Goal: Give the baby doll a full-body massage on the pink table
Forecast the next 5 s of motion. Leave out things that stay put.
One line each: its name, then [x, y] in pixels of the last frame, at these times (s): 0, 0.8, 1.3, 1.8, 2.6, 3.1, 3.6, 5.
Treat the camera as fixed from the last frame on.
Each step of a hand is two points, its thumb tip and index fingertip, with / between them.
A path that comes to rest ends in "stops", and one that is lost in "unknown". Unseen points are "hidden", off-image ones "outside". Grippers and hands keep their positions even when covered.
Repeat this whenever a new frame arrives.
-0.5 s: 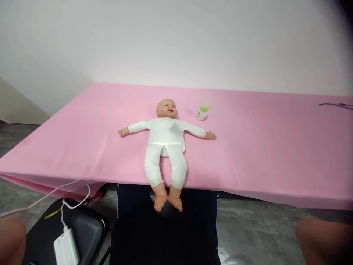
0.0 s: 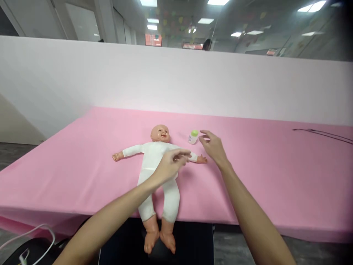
left hand: [187, 154]/[191, 153] [178, 124]/[189, 127] [158, 126]/[175, 125] [156, 127]/[156, 128] [156, 128]/[157, 137] [156, 128]/[158, 136] [160, 130]/[159, 127] [158, 136]/[160, 128]
right hand: [200, 135]/[199, 130] [187, 136]/[188, 127] [159, 141]/[161, 127] [171, 124]/[169, 127] [168, 127]/[165, 131] [168, 127]/[164, 131] [166, 131]/[164, 128] [167, 138]/[167, 126]

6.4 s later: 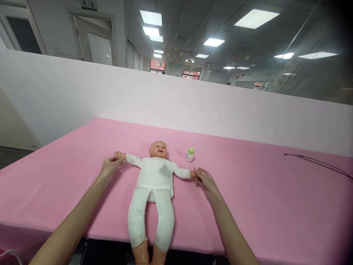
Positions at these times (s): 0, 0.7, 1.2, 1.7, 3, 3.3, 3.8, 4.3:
left hand: [127, 157]/[123, 158] [139, 159]/[140, 158] [142, 164]/[146, 161] [139, 159]/[140, 160] [143, 165]/[148, 163] [134, 155]/[134, 158] [143, 167]/[149, 164] [138, 158]/[138, 158]
right hand: [193, 168]/[196, 170] [182, 165]/[184, 161] [175, 171]/[170, 167] [178, 167]/[178, 162] [174, 172]/[170, 167] [183, 165]/[183, 164] [172, 174]/[167, 171] [180, 167]/[179, 164]

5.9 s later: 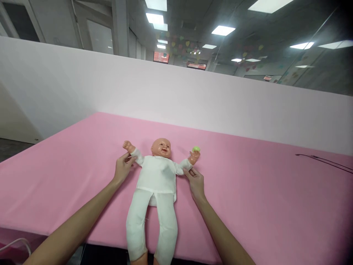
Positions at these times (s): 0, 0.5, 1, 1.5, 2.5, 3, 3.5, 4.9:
left hand: [136, 156]/[136, 157] [134, 154]/[123, 144] [120, 150]/[121, 159] [140, 151]/[140, 146] unknown
right hand: [184, 169]/[183, 165] [183, 168]/[185, 163] [204, 163]/[204, 164] [200, 165]/[201, 165] [185, 152]/[186, 142] [173, 156]/[179, 146] [179, 167]/[185, 162] [196, 164]/[199, 167]

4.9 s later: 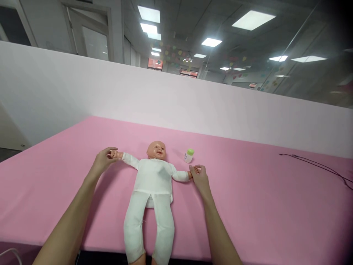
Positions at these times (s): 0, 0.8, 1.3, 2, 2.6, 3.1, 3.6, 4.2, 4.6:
left hand: [121, 159]/[118, 152] [143, 152]/[138, 158] [135, 171]/[136, 171] [143, 152]/[139, 162] [135, 171]/[135, 171] [142, 156]/[140, 162] [137, 170]/[138, 167] [142, 155]/[142, 157] [139, 155]/[139, 153]
right hand: [191, 166]/[194, 168] [177, 161]/[177, 165] [178, 178]/[177, 172] [173, 160]/[175, 167] [176, 177]/[177, 177] [173, 164]/[174, 167] [176, 175]/[176, 173] [176, 165]/[174, 163] [180, 163]/[178, 158]

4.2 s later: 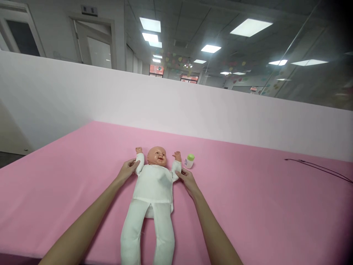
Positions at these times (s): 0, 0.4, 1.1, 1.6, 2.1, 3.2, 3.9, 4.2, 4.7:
left hand: [141, 161]/[141, 162] [138, 161]/[138, 159] [117, 162]/[116, 163] [117, 162]/[114, 162] [178, 150]/[190, 160] [161, 162]/[185, 171] [146, 177]/[154, 165] [162, 190]/[158, 172] [154, 197]/[150, 176]
right hand: [176, 171]/[174, 169] [181, 169]/[178, 164] [194, 173]/[197, 178] [196, 174]/[197, 176] [195, 163]/[196, 158] [168, 164]/[169, 153] [158, 185]/[162, 169] [153, 188]/[153, 173] [156, 195]/[162, 179]

